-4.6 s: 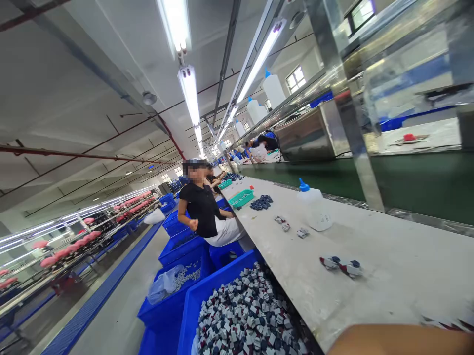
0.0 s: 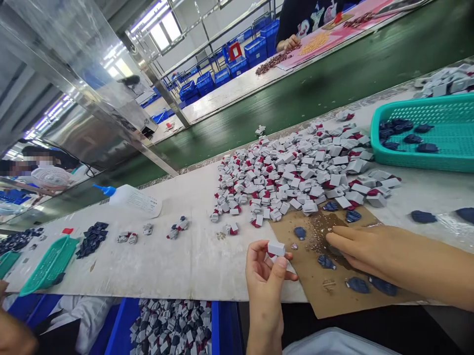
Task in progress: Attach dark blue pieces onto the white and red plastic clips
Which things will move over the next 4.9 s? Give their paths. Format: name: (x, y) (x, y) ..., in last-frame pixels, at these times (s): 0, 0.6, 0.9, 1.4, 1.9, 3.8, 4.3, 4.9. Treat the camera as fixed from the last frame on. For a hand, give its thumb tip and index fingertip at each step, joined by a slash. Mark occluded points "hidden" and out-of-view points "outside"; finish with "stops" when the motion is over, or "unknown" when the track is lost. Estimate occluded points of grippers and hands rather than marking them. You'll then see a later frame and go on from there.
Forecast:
white and red plastic clip: (276, 250) (287, 256) (290, 255) (300, 266) (319, 284) (232, 239) stops
dark blue plastic piece: hidden (313, 249) (306, 256) (310, 264) (327, 274) (233, 249) stops
white and red plastic clip: hidden hidden hidden hidden hidden hidden (250, 258) (288, 265)
dark blue plastic piece: hidden hidden hidden hidden hidden hidden (404, 163) (343, 237)
left hand: (285, 253)/(268, 244) (299, 258)/(285, 245) (306, 259)/(291, 248) (303, 261)/(315, 266) (293, 256)/(314, 265) (211, 160)/(212, 164) (247, 249)/(252, 241) (303, 274)/(292, 254)
right hand: (350, 246)/(341, 255) (312, 253)/(310, 253) (304, 257)/(299, 257) (306, 264)/(311, 272) (281, 195)/(267, 223) unknown

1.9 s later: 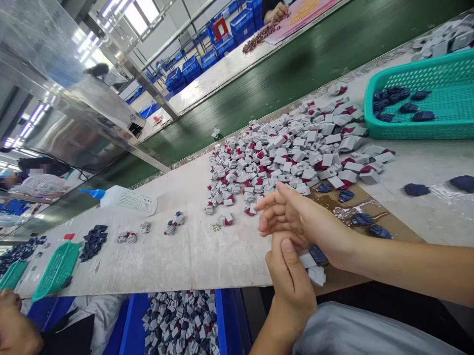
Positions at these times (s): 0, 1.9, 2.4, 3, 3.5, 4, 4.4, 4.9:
white and red plastic clip: (311, 266) (227, 229) stops
dark blue plastic piece: (318, 255) (229, 239) stops
white and red plastic clip: hidden hidden (243, 247) (280, 251) (278, 244) (259, 246) (262, 239) (285, 241)
dark blue plastic piece: hidden hidden (396, 135) (335, 217) (338, 227) (332, 227) (330, 228) (324, 227)
left hand: (284, 242)/(305, 249) (199, 152)/(201, 156) (239, 239)/(246, 230) (294, 259)/(285, 239) (273, 244)/(275, 235) (263, 254)/(263, 243) (261, 246)/(260, 247) (300, 245)/(293, 238)

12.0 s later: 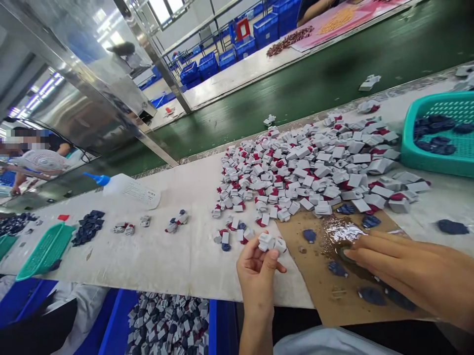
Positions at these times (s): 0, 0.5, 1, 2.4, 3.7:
white and red plastic clip: (271, 244) (306, 266) (313, 268) (310, 282) hidden
left hand: (275, 245)/(267, 232) (319, 275)/(300, 249) (324, 277)/(309, 254) (301, 284)/(316, 264) (200, 144)/(193, 138)

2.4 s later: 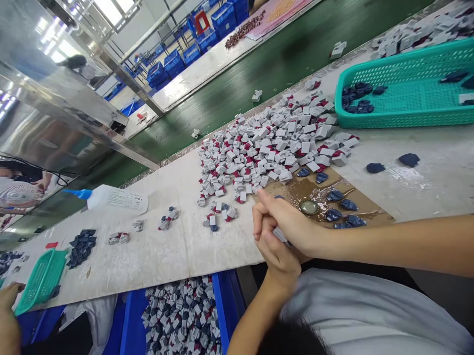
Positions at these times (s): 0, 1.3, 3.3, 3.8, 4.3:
white and red plastic clip: (280, 235) hidden (225, 232) stops
white and red plastic clip: hidden hidden (273, 239) (271, 234) (284, 232)
dark blue plastic piece: hidden hidden (295, 231) (283, 233) (295, 235)
left hand: (267, 233)/(285, 221) (178, 145)/(170, 140) (260, 238)/(267, 230) (268, 234)/(268, 223) (280, 232)/(287, 218)

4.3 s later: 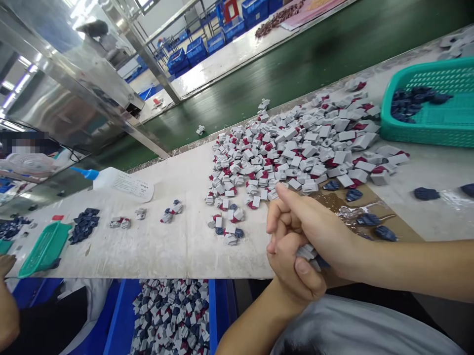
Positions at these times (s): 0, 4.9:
white and red plastic clip: (307, 254) (188, 238)
left hand: (303, 255)/(311, 237) (243, 177)/(231, 175)

